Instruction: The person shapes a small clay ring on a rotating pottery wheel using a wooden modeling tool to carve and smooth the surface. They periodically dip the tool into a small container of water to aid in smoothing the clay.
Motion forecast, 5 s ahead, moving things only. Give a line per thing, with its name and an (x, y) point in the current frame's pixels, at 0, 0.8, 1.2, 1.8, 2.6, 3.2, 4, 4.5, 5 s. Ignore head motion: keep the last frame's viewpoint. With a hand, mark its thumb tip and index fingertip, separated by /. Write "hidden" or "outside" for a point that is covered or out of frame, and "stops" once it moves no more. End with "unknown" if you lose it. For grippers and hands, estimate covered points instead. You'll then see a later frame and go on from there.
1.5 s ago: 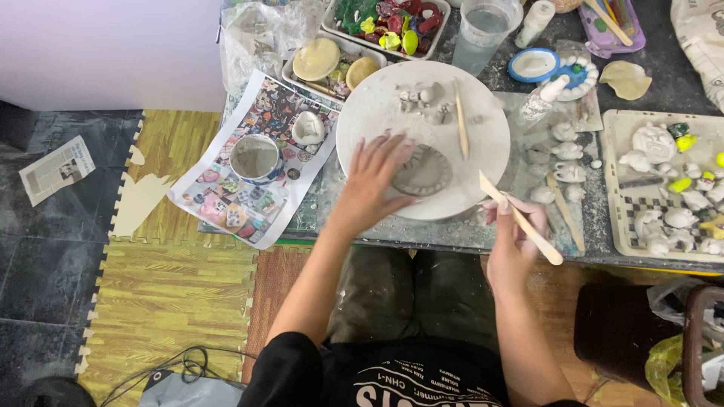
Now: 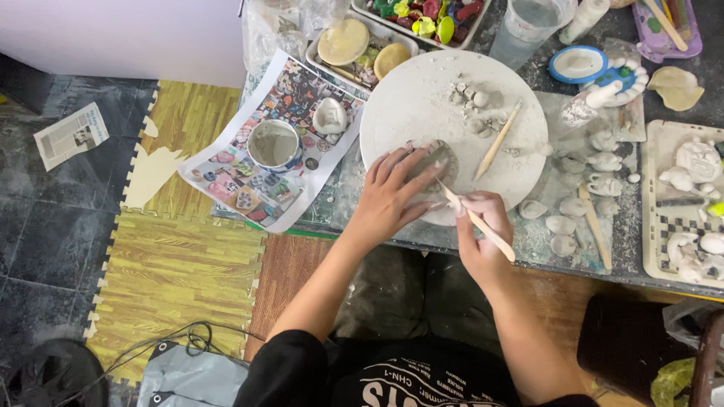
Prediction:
wooden modeling tool with angled blade: (477, 222) (516, 228) (539, 216) (493, 181) (476, 195) (503, 173) (518, 156) (596, 173) (570, 205)
heart-shaped notched clay ring: (428, 167) (430, 164) (429, 164) (427, 161) (427, 161) (427, 161) (427, 161) (424, 157) (418, 146)
left hand: (428, 209)/(438, 167) (442, 201)/(411, 135) (444, 193)/(415, 122) (429, 208)/(411, 119) (431, 208)/(412, 121) (430, 207)/(413, 121) (430, 205)/(413, 121) (430, 188)/(416, 109) (426, 173)/(421, 96)
right hand: (461, 209)/(465, 206) (498, 216)/(508, 213) (519, 210)/(527, 207) (477, 188)/(476, 180) (454, 200)/(455, 194) (487, 182)/(484, 171) (501, 168)/(501, 160) (581, 167)/(574, 169) (555, 207)/(580, 190)

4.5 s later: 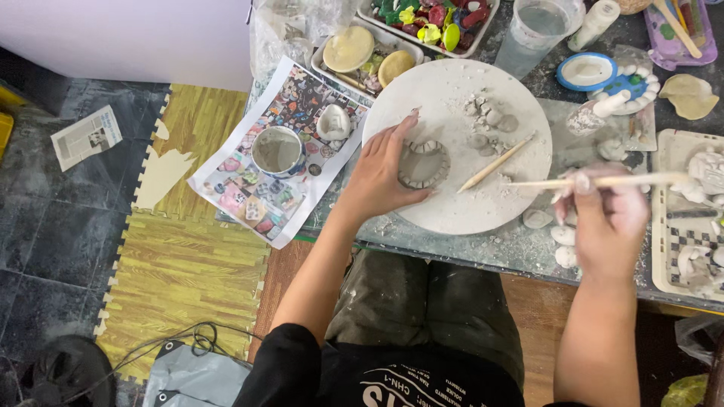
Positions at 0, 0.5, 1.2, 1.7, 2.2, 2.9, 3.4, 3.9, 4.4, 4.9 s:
wooden modeling tool with angled blade: (595, 182) (569, 214) (578, 226) (582, 227) (582, 228) (539, 204) (491, 203) (500, 219) (507, 226) (502, 217)
heart-shaped notched clay ring: (421, 164) (415, 153) (417, 106) (429, 99) (421, 101) (410, 143) (416, 162) (421, 166) (429, 171) (429, 172)
left hand: (428, 195)/(413, 116) (423, 180)/(417, 104) (413, 140)/(395, 67) (419, 129)/(407, 54) (424, 140)/(419, 60) (422, 171)/(391, 100) (425, 194)/(388, 128) (433, 197)/(396, 137) (438, 216)/(402, 152) (443, 212)/(449, 176)
right hand: (579, 176)/(572, 177) (554, 216)/(580, 199) (562, 231)/(590, 215) (568, 231)/(596, 215) (569, 233)/(592, 218) (533, 195)/(540, 197) (481, 205)/(483, 190) (477, 207)/(482, 202) (484, 207)/(493, 208) (480, 204)/(482, 200)

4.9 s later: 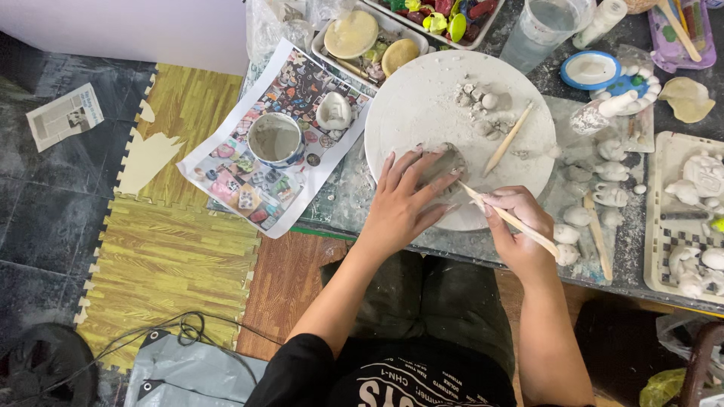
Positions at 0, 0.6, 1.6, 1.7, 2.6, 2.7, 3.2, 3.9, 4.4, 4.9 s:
wooden modeling tool with angled blade: (508, 218) (505, 221) (513, 205) (513, 205) (520, 197) (516, 197) (509, 200) (518, 178) (508, 178) (512, 173)
left hand: (448, 211)/(457, 174) (447, 211)/(453, 180) (443, 208)/(455, 168) (442, 209)/(457, 171) (432, 205)/(448, 160) (431, 204)/(449, 161) (431, 200)/(449, 169) (438, 194)/(421, 111) (445, 188)/(437, 118) (442, 187)/(433, 121)
right hand: (486, 204)/(489, 200) (482, 208)/(485, 204) (490, 197)/(491, 192) (487, 197)/(489, 192) (494, 191)/(495, 186) (491, 191)/(492, 186) (485, 194)/(489, 190) (492, 176)/(491, 169) (483, 176)/(483, 169) (486, 173)/(485, 164)

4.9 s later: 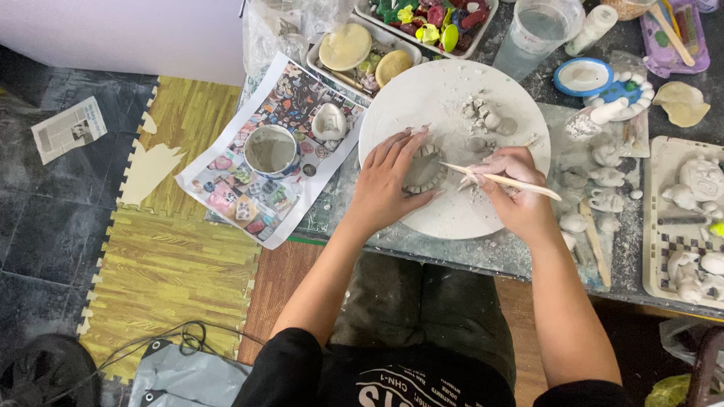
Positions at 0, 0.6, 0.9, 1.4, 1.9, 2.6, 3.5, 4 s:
wooden modeling tool with angled blade: (501, 180) (500, 171) (505, 150) (499, 147) (534, 134) (543, 188) (520, 193) (535, 225)
left hand: (434, 194)/(422, 130) (428, 192)/(414, 122) (424, 189)/(413, 115) (424, 189)/(416, 116) (418, 198)/(387, 124) (424, 218)/(391, 150) (425, 208)/(408, 140) (413, 217)/(392, 153)
right hand: (476, 180)/(475, 171) (476, 170)/(476, 166) (485, 158)/(479, 150) (481, 158)/(474, 149) (505, 138)/(517, 134) (531, 179)/(533, 179) (510, 185)/(514, 184) (525, 218)/(534, 216)

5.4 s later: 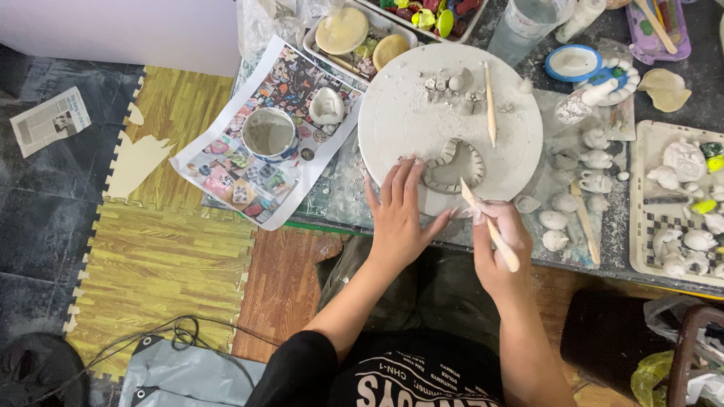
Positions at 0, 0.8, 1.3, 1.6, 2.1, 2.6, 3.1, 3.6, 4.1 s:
wooden modeling tool with angled blade: (490, 225) (506, 231) (496, 230) (504, 228) (521, 214) (520, 203) (572, 218) (593, 211) (581, 204)
heart-shaped notched clay ring: (454, 167) (485, 161) (487, 161) (485, 158) (497, 140) (498, 138) (492, 149) (457, 172) (452, 170)
left hand: (450, 213)/(415, 162) (443, 217)/(430, 180) (450, 221)/(434, 183) (451, 223)/(435, 183) (473, 243)/(465, 200) (479, 243)/(472, 201) (450, 231)/(441, 194) (433, 166)/(415, 136) (432, 165)/(413, 125)
right hand: (479, 215)/(483, 210) (496, 216)/(503, 214) (489, 216)/(495, 211) (494, 212)/(499, 208) (513, 199)/(522, 201) (513, 190)/(521, 191) (557, 202)/(564, 198) (582, 219)/(634, 200) (574, 212)/(585, 185)

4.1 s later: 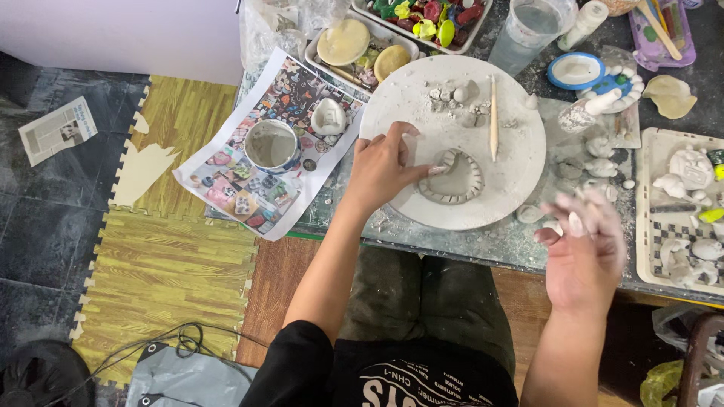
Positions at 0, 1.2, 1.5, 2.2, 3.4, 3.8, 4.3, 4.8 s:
wooden modeling tool with angled blade: (584, 215) (463, 206) (472, 209) (478, 210) (498, 207) (505, 202) (538, 193) (502, 189)
left hand: (433, 173)/(414, 133) (407, 145)/(415, 135) (414, 153)/(413, 130) (413, 149)/(407, 120) (410, 141)/(407, 118) (408, 144)/(408, 118) (408, 140)/(409, 114) (427, 136)/(437, 119)
right hand: (576, 222)/(588, 195) (463, 214)/(457, 204) (464, 210)/(466, 209) (476, 219)/(473, 211) (493, 210)/(493, 206) (497, 203)/(501, 201) (531, 188)/(535, 188) (487, 184)/(488, 178)

